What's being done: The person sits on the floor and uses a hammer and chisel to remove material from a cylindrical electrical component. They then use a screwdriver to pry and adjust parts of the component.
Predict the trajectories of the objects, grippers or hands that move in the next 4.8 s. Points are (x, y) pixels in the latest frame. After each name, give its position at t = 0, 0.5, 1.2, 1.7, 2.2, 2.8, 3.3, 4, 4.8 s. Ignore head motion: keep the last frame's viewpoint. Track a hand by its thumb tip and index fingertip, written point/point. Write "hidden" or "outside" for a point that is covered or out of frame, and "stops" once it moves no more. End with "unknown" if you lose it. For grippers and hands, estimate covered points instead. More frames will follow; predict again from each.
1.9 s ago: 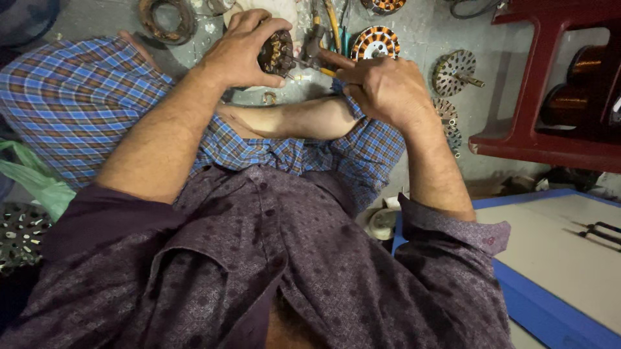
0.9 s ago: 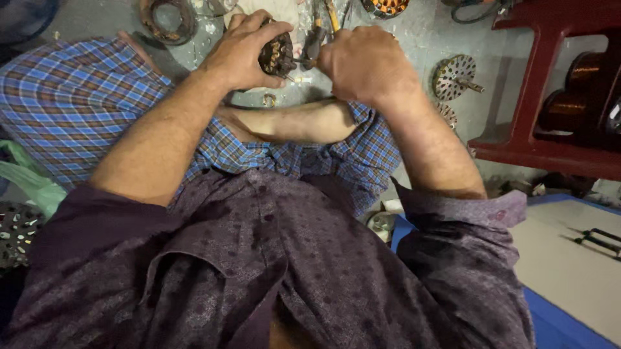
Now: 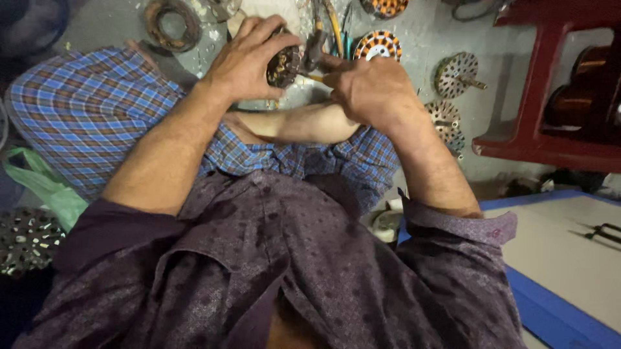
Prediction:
green and yellow screwdriver: (325, 80) (334, 86) (322, 80) (314, 76) (339, 71) (321, 65) (308, 60) (338, 78) (324, 86)
left hand: (275, 94)/(294, 38) (287, 90)/(293, 33) (282, 90)/(293, 38) (283, 88)/(293, 40) (283, 90)/(285, 26) (283, 92)/(284, 38) (282, 91)/(288, 29) (272, 103)/(293, 27) (268, 100)/(299, 33)
right hand: (343, 95)/(333, 89) (354, 102)/(345, 92) (310, 76)/(314, 75) (331, 92)/(321, 81) (356, 82)/(346, 73) (298, 45)/(296, 39) (322, 74)/(314, 65) (355, 95)/(349, 79) (334, 99)/(326, 88)

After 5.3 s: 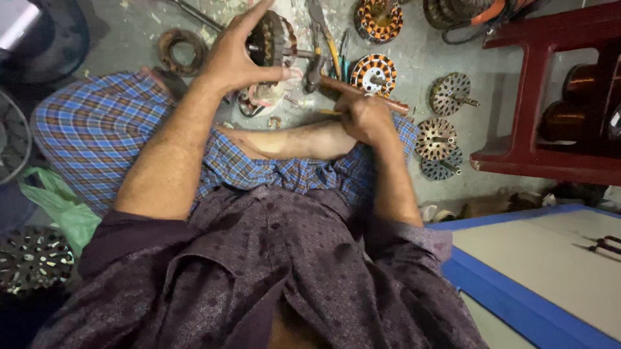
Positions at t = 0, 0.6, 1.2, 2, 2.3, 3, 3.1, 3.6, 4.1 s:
dark motor stator with shaft: (274, 47) (269, 29) (272, 35) (285, 41) (286, 47) (288, 60) (289, 61) (289, 63) (290, 67)
green and yellow screwdriver: (336, 113) (325, 109) (314, 104) stops
bunch of scrap copper coils: hidden hidden hidden (315, 55) (322, 49) (316, 41) (318, 43) (333, 52) (331, 56)
left hand: (285, 77)/outside (248, 9)/outside (261, 28)/outside (286, 50)/outside (285, 49)/outside (291, 46)/(304, 16) (290, 46)/(305, 19) (291, 41)/(308, 24) (295, 54)/(311, 34)
right hand: (345, 111)/(340, 103) (277, 77)/(284, 49) (323, 27)/outside (298, 61)/(309, 13) (329, 42)/(320, 19) (306, 58)/(324, 33) (304, 58)/(321, 37) (309, 56)/(321, 49) (304, 65)/(322, 52)

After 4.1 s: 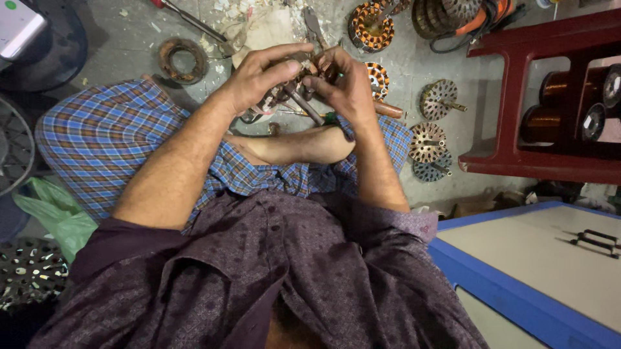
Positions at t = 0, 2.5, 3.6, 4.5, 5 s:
dark motor stator with shaft: (289, 81) (248, 50) (257, 53) (252, 63) (251, 63)
wooden-handled hammer: (380, 108) (380, 108) (380, 108) (319, 83) (326, 84)
bunch of scrap copper coils: (328, 71) outside hidden hidden hidden
left hand: (294, 69)/(309, 50) (260, 29)/(236, 9) (261, 65)/(253, 37) (239, 39)/(239, 44) unknown
right hand: (302, 80)/(319, 67) outside (293, 49)/(295, 30) (309, 84)/(311, 74) (343, 131)/(342, 127)

